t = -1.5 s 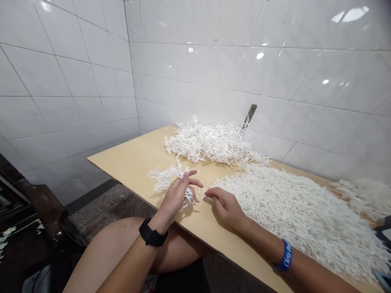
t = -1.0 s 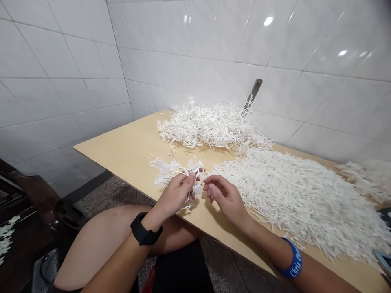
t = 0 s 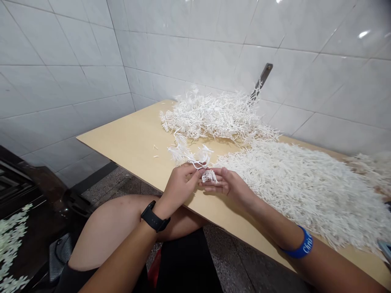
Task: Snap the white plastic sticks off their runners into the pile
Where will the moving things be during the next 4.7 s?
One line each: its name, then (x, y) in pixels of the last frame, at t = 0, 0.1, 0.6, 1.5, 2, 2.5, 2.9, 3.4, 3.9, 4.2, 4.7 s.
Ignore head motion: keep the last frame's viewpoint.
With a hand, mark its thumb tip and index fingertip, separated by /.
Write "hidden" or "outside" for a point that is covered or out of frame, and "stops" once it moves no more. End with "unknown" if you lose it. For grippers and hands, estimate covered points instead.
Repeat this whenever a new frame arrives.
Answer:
white plastic runner with sticks: (192, 159) (193, 160) (196, 160) (184, 159) (179, 155) (183, 159) (188, 161) (199, 172) (203, 162) (205, 166) (196, 164)
left hand: (205, 170)/(209, 173) (206, 173)/(211, 176) (211, 177)/(213, 177) (194, 153)/(197, 164) (195, 154)/(197, 158) (199, 159)/(203, 156) (209, 169)/(209, 164) (212, 178)/(216, 181) (218, 179)/(218, 160) (217, 172)/(218, 163) (211, 168)/(204, 166)
right hand: (220, 168)/(205, 172) (222, 168)/(205, 176) (207, 178)/(204, 188) (206, 187)/(215, 202) (219, 165)/(211, 160) (232, 171)/(215, 154) (226, 165)/(217, 157) (218, 173)/(208, 168) (213, 170)/(218, 188) (219, 179)/(212, 182) (208, 180)/(210, 193)

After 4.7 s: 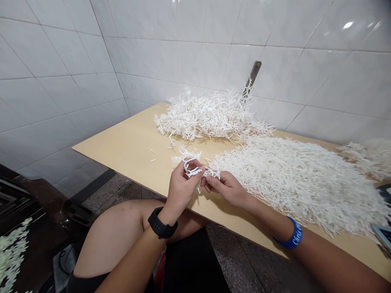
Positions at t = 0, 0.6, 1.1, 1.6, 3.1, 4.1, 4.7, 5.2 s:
white plastic runner with sticks: (192, 166) (196, 173) (179, 164) (187, 167) (194, 169) (230, 178) (222, 180) (210, 210)
left hand: (206, 168)/(200, 167) (207, 167)/(198, 166) (193, 158)/(185, 155) (200, 162)/(193, 157) (207, 183)/(208, 166) (222, 194)/(227, 177) (200, 176)/(199, 170) (209, 179)/(204, 159)
right hand: (205, 180)/(208, 193) (205, 187)/(212, 205) (221, 173)/(207, 158) (223, 166)/(209, 155) (205, 180)/(203, 174) (236, 150)/(234, 156) (258, 143)/(222, 158) (202, 187)/(210, 197)

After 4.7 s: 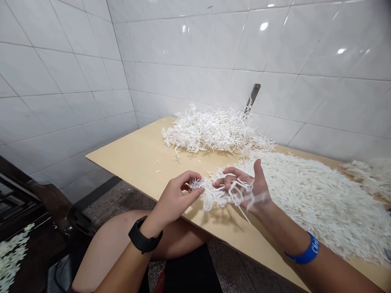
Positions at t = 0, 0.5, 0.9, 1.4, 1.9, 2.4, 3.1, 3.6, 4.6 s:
white plastic runner with sticks: (225, 194) (213, 223) (220, 226) (226, 230) (220, 232) (217, 222) (219, 220) stops
left hand: (203, 188)/(203, 182) (212, 191)/(207, 172) (213, 195)/(218, 189) (219, 196)/(229, 197) (217, 190)/(226, 192) (192, 167)/(197, 166) (211, 177)/(214, 186) (204, 176)/(202, 171) (211, 190)/(207, 201)
right hand: (259, 159)/(224, 172) (205, 199)/(212, 209) (209, 199)/(212, 213) (209, 199)/(219, 216) (204, 198)/(206, 214) (207, 194)/(205, 207) (208, 193)/(211, 206) (210, 190)/(204, 193) (210, 192)/(210, 192)

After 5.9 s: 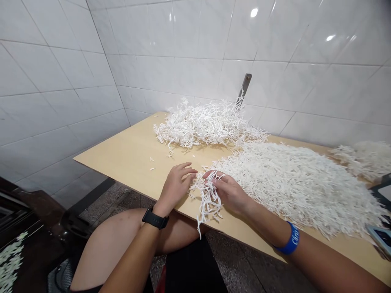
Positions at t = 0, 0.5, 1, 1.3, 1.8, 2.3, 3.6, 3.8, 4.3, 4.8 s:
white plastic runner with sticks: (209, 199) (213, 202) (216, 205) (219, 209) (222, 178) (206, 176) (203, 183) (208, 177) (200, 187) (198, 188)
left hand: (193, 173)/(197, 172) (213, 186)/(219, 182) (217, 186)/(217, 187) (215, 185)/(207, 197) (203, 176)/(200, 185) (199, 173)/(199, 164) (188, 169)/(192, 174) (175, 164)/(178, 167) (188, 166)/(193, 172) (193, 169)/(195, 184)
right hand: (210, 180)/(205, 177) (209, 180)/(208, 177) (212, 177)/(207, 184) (211, 180)/(215, 192) (214, 152)/(216, 163) (200, 161)/(204, 164) (205, 157)/(205, 166) (212, 151)/(211, 160) (201, 158)/(202, 168) (200, 160)/(199, 170)

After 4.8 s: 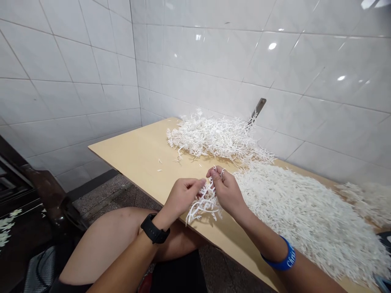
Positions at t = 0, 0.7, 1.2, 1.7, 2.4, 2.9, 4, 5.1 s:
white plastic runner with sticks: (205, 198) (206, 196) (208, 197) (207, 199) (212, 204) (214, 202) (202, 190) (200, 202)
left hand: (203, 178)/(201, 193) (204, 181)/(204, 191) (201, 180)/(208, 178) (189, 175)/(194, 176) (196, 179)/(202, 176) (183, 166)/(183, 170) (198, 177)/(200, 177) (204, 176)/(208, 183)
right hand: (211, 171)/(208, 180) (214, 169)/(211, 177) (214, 168)/(212, 176) (216, 169)/(213, 179) (216, 170)/(210, 171) (214, 173)/(209, 175) (210, 188)/(205, 176) (205, 181)/(202, 177)

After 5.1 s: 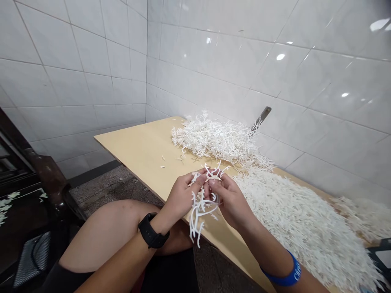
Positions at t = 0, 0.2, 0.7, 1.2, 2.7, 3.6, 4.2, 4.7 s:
white plastic runner with sticks: (203, 199) (215, 200) (233, 194) (227, 189) (219, 188) (221, 178) (207, 175) (209, 175)
left hand: (209, 175)/(211, 182) (204, 174)/(204, 186) (208, 184)/(212, 183) (216, 187)/(213, 201) (210, 170)/(216, 183) (201, 177)/(206, 178) (199, 171)/(196, 175) (193, 167)/(195, 176)
right hand: (210, 179)/(206, 176) (207, 181)/(204, 181) (232, 161)/(229, 171) (234, 161)/(232, 170) (223, 165)/(223, 176) (227, 160)/(222, 165) (224, 165)/(222, 166) (227, 164)/(227, 168)

